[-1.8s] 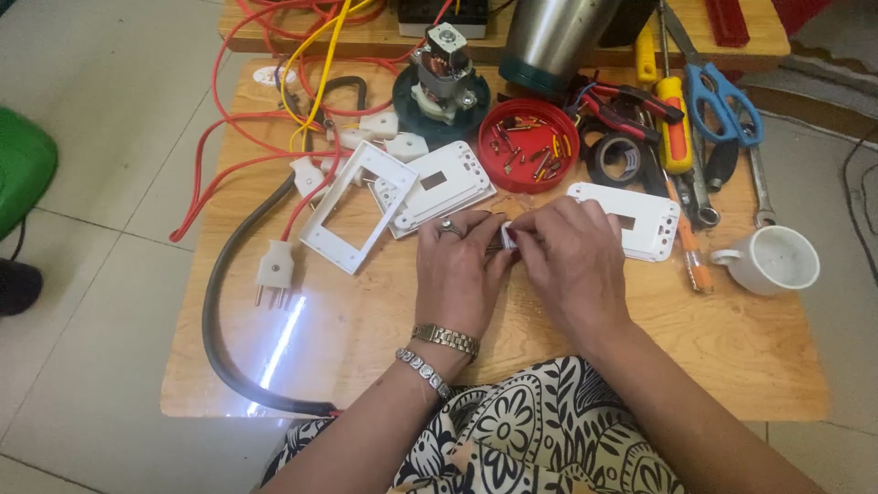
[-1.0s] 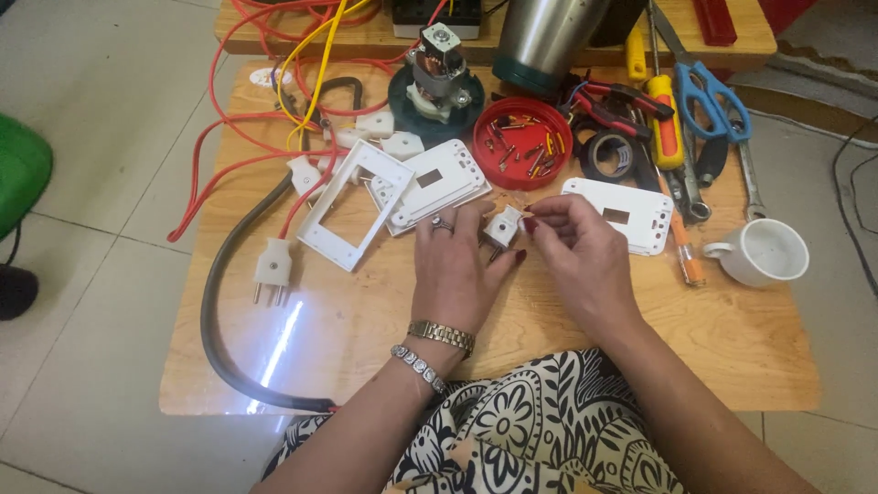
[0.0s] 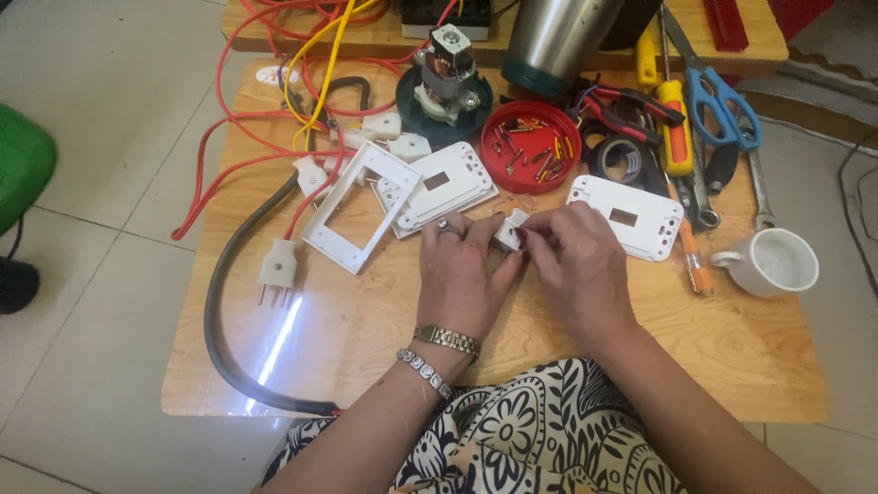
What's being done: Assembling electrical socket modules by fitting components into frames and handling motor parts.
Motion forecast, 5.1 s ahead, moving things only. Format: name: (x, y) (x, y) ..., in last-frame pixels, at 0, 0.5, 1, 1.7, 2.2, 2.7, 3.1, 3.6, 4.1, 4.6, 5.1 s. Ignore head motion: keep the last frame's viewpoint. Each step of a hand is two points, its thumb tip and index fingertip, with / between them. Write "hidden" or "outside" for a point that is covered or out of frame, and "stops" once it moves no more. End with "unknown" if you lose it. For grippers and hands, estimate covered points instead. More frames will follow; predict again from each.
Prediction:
right hand: (527, 235)/(530, 232) (527, 240)/(526, 234) (525, 240)/(525, 233) (521, 236)/(522, 229) (518, 232)/(519, 228) (519, 235)/(520, 231) (518, 231)/(520, 230) (538, 219)/(533, 213) (523, 239)/(524, 239) (527, 237)/(531, 235) (517, 237)/(519, 235)

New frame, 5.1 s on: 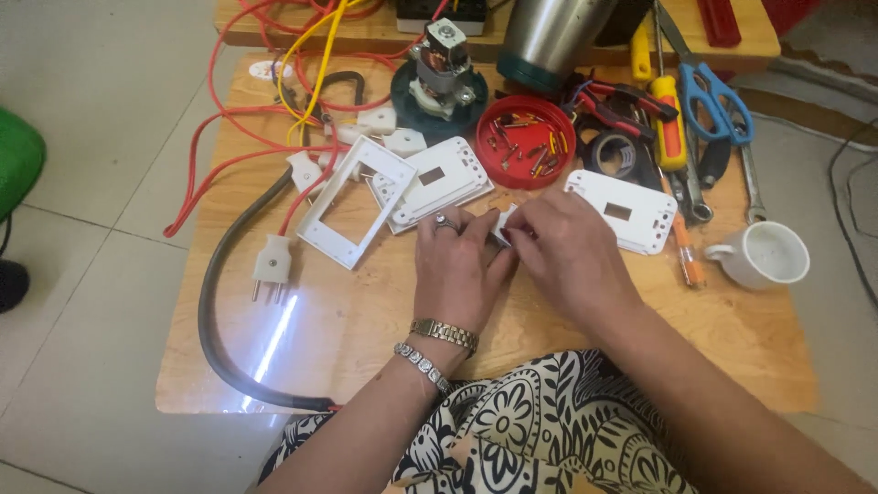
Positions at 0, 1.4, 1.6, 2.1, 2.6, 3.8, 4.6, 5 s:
left hand: (516, 251)/(495, 216) (512, 256)/(492, 225) (512, 257)/(490, 228) (513, 256)/(489, 231) (516, 249)/(487, 232) (497, 250)/(490, 209) (505, 243)/(491, 195) (496, 248)/(505, 199)
right hand: (514, 233)/(516, 231) (514, 218)/(516, 217) (514, 220)/(516, 218) (511, 219)/(514, 216) (505, 228)/(505, 228) (548, 232)/(544, 230) (547, 228)/(549, 221) (543, 232)/(538, 222)

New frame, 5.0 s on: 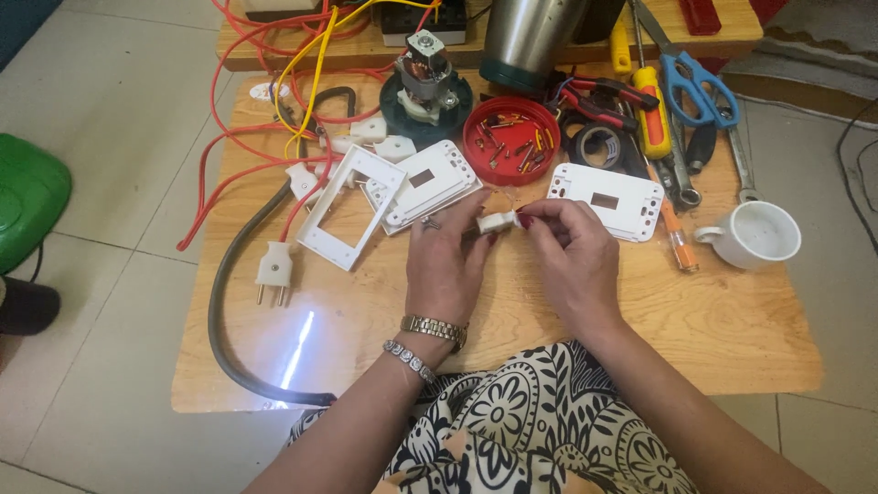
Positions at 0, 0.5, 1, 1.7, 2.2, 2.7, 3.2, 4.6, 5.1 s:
left hand: (487, 241)/(491, 193) (492, 242)/(487, 221) (490, 241)/(485, 220) (493, 240)/(485, 221) (493, 244)/(492, 207) (491, 248)/(476, 196) (486, 251)/(479, 198) stops
right hand: (530, 222)/(525, 213) (510, 218)/(509, 212) (497, 226)/(501, 219) (520, 218)/(519, 212) (512, 225)/(507, 218) (502, 220)/(506, 215) (502, 231)/(503, 228) (499, 226)/(499, 222) (504, 239)/(505, 236)

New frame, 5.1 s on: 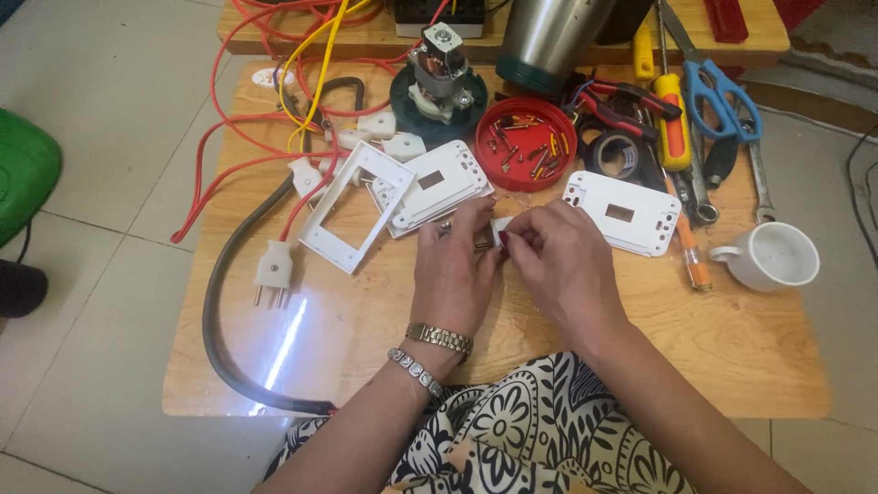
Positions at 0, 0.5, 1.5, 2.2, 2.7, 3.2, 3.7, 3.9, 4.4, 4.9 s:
right hand: (512, 241)/(512, 238) (516, 239)/(515, 236) (513, 245)/(513, 242) (512, 240)/(513, 237) (508, 232)/(504, 228) (516, 231)/(517, 224) (506, 230)/(507, 225) stops

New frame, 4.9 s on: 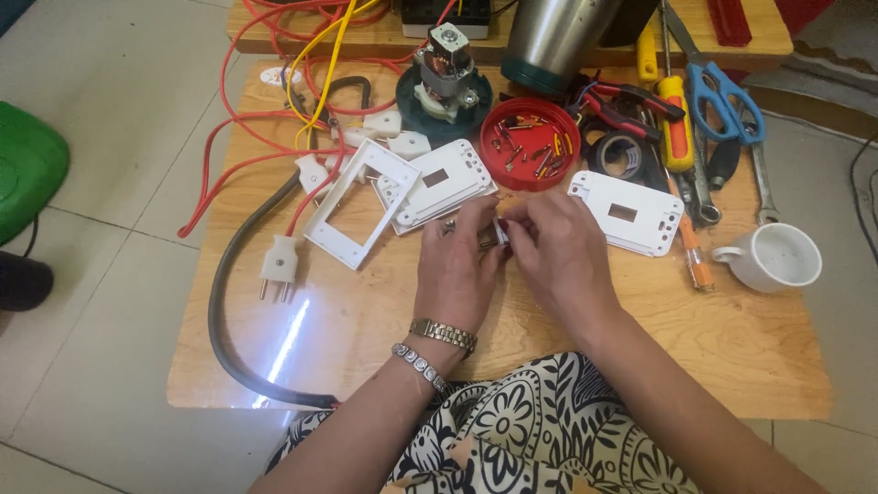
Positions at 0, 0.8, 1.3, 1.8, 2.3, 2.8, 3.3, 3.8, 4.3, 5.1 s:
left hand: (502, 253)/(499, 203) (503, 256)/(498, 205) (501, 257)/(497, 207) (504, 257)/(498, 209) (501, 257)/(495, 208) (503, 257)/(495, 208) (502, 256)/(495, 207) (503, 256)/(494, 206) (507, 255)/(491, 204) (513, 253)/(496, 224)
right hand: (511, 222)/(510, 218) (519, 227)/(518, 221) (518, 224)/(515, 221) (511, 222)/(507, 217) (509, 226)/(505, 218) (548, 238)/(545, 235) (513, 229)/(512, 223) (514, 218)/(511, 212) (550, 215)/(547, 212) (528, 234)/(530, 232)

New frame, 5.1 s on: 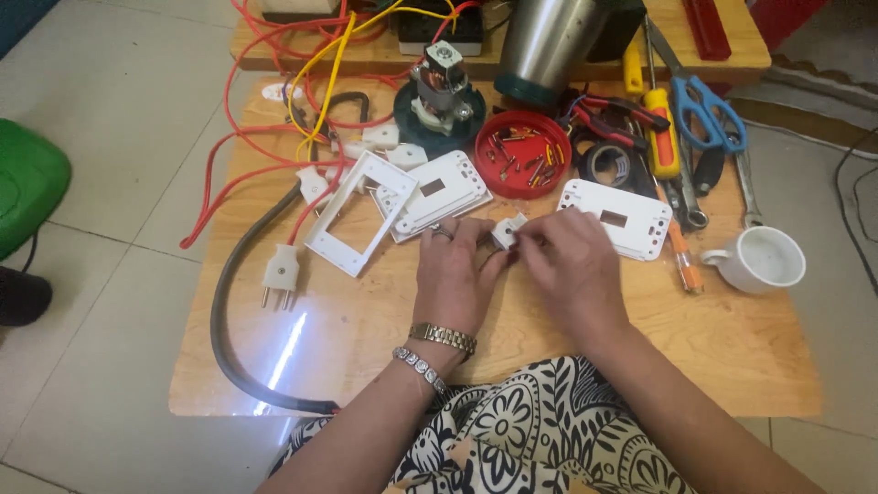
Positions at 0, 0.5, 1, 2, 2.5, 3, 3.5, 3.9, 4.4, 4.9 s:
small white two-pin plug: (508, 232) (512, 230) (515, 248) (497, 237) (496, 244) (484, 229) (483, 220) (490, 228) (507, 241) (512, 248)
left hand: (510, 257)/(493, 229) (519, 267)/(499, 231) (521, 266)/(521, 211) (519, 252)/(499, 207) (482, 231)/(485, 242) (507, 239)/(501, 215) (496, 235)/(485, 210) (496, 228)/(496, 212) (516, 245)/(515, 236) (518, 257)/(526, 225)
right hand: (524, 239)/(526, 236) (537, 227)/(538, 224) (550, 217)/(543, 210) (514, 219)/(512, 203) (520, 226)/(513, 211) (533, 217)/(525, 203) (537, 220)/(528, 198) (530, 228)/(513, 216) (540, 239)/(532, 232) (542, 261)/(532, 255)

